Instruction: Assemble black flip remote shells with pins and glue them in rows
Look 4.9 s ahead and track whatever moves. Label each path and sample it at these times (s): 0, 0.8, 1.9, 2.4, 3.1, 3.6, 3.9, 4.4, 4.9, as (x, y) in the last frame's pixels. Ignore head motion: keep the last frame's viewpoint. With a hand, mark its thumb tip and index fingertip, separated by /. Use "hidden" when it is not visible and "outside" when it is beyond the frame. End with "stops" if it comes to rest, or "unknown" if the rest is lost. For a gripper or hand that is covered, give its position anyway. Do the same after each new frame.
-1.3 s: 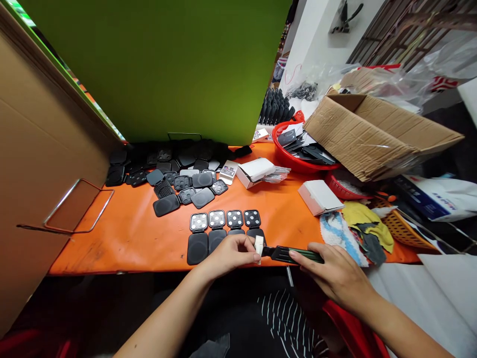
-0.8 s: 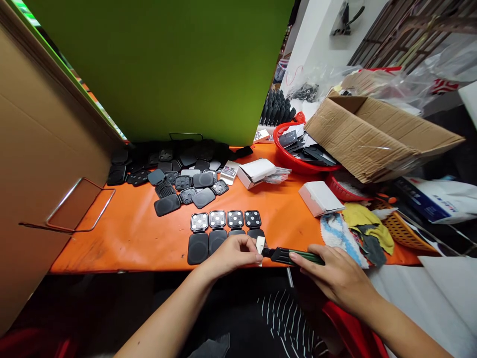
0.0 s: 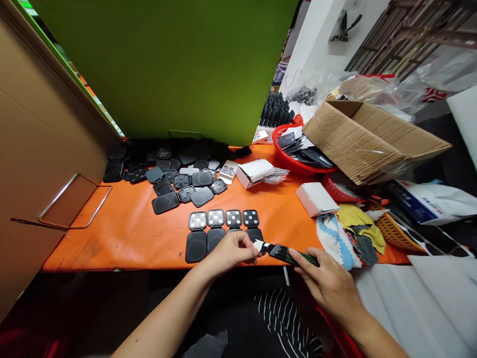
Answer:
green and black utility knife: (289, 256) (303, 224) stops
small white tape roll: (258, 245) (254, 230) (277, 217) (285, 215) stops
piece of white tape: hidden (260, 245) hidden (258, 226) (257, 234) (255, 232) (255, 233) (254, 236) (254, 248)
left hand: (262, 253)/(252, 253) (264, 254)/(260, 243) (280, 225)/(283, 227) (262, 223)/(260, 228) (262, 236)/(258, 243) (260, 234)/(257, 242) (260, 236)/(255, 243) (260, 236)/(254, 250) (259, 231)/(256, 248)
right hand: (300, 268)/(287, 252) (287, 232)/(285, 224) (295, 226)/(296, 223) (272, 243)/(265, 225) (277, 228)/(252, 235) (266, 238)/(248, 242) (263, 244)/(248, 243) (262, 248)/(248, 246) (259, 254)/(249, 250)

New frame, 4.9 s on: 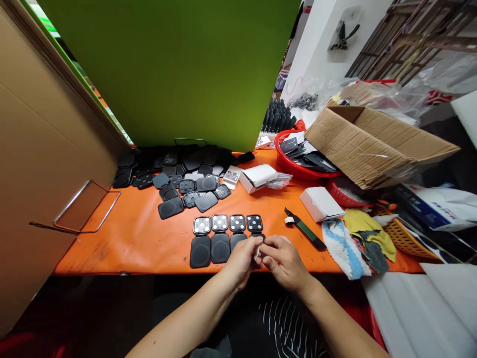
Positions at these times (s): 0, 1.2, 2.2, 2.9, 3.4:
green and black utility knife: (306, 230) (306, 230) (306, 230) (306, 230) (314, 217)
piece of white tape: (258, 253) (266, 243) hidden hidden hidden
left hand: (263, 236)/(260, 252) (267, 248)/(265, 251) (260, 239)/(268, 267) (278, 244)/(262, 218) (272, 244)/(273, 243)
right hand: (263, 259)/(253, 255) (290, 236)/(259, 244) (249, 297)/(238, 253) (294, 238)/(288, 228) (308, 226)/(305, 221)

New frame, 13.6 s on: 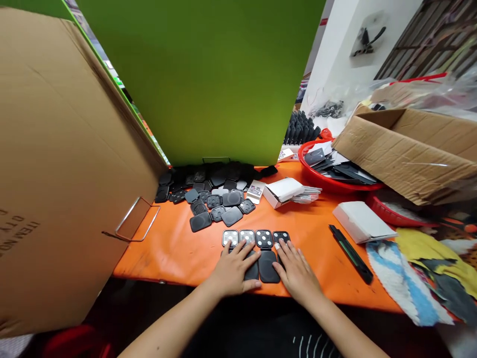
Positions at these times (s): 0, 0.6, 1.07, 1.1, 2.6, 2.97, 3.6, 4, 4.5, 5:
black flip remote shell: (206, 220) (199, 229) (281, 283) (284, 285) (242, 268) (248, 272) (246, 279) (247, 281) stops
left hand: (261, 288)/(263, 254) (208, 227)/(203, 224) (276, 268)/(284, 266) (274, 264)/(287, 266) (246, 258)/(247, 256) (253, 259)/(253, 255) (250, 264)/(249, 263) (250, 264)/(251, 264) (251, 264)/(256, 265) (251, 263)/(255, 264)
right hand: (274, 264)/(272, 244) (306, 281)/(301, 267) (327, 300)/(323, 310) (326, 300)/(323, 311) (284, 182)/(282, 185) (288, 195)/(284, 192) (276, 194)/(272, 194) (285, 182)/(283, 185) (289, 186)/(288, 189) (289, 188)/(291, 189)

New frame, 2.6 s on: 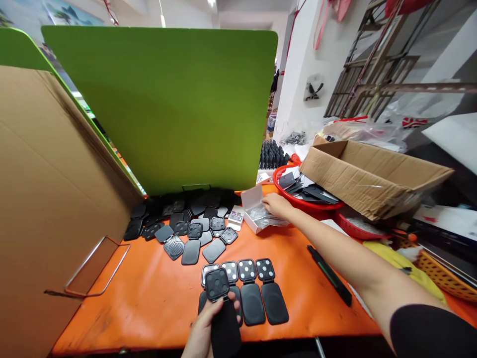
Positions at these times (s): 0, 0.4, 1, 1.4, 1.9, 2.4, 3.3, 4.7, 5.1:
black flip remote shell: (223, 314) (228, 319) (226, 329) (228, 331) (231, 330) (231, 330) (235, 322) (237, 323) (239, 322)
long silver strip of pins: hidden hidden hidden hidden (274, 227) (273, 227) (271, 226) (279, 228) (284, 246)
left hand: (227, 299)/(229, 296) (234, 300)/(234, 295) (231, 308)/(230, 306) (231, 308)/(233, 307) (232, 307)/(238, 307) (233, 306)/(237, 305) (238, 300)/(243, 301) (241, 303)/(245, 303) (241, 303)/(246, 302)
right hand: (262, 208)/(261, 210) (267, 220)/(264, 217) (255, 220)/(252, 220) (263, 207)/(262, 210) (267, 211)/(266, 214) (267, 213)/(269, 214) (267, 235)/(270, 225) (281, 233)/(278, 242) (279, 239)/(278, 242)

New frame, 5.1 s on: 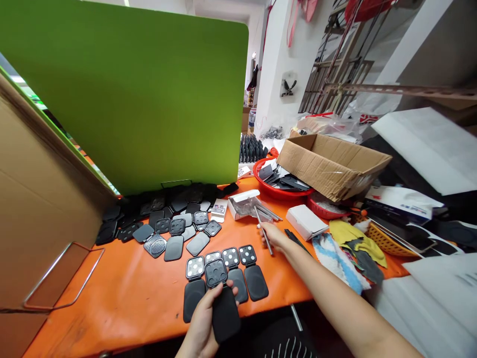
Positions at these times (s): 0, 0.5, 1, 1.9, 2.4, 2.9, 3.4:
green and black utility knife: (295, 240) hidden hidden (343, 255) (336, 245) (338, 250) (340, 255)
black flip remote shell: (223, 302) (221, 306) (218, 310) (229, 294) (229, 301) (228, 304) (226, 298)
long silver strip of pins: (264, 231) (254, 221) (257, 223) (255, 231) stops
closed small white box: (306, 222) (306, 222) (306, 222) (306, 222) (306, 222) (303, 217) (305, 210)
left hand: (224, 285)/(229, 284) (224, 288)/(227, 285) (221, 293)/(225, 291) (234, 286)/(236, 282) (235, 289)/(239, 286) (232, 292)/(234, 290) (229, 283)/(234, 283)
right hand: (260, 225)/(258, 228) (255, 233)/(256, 237) (249, 230)/(253, 236) (340, 266)/(342, 257) (334, 246)/(335, 238) (298, 222)/(306, 212) (262, 225)/(261, 228)

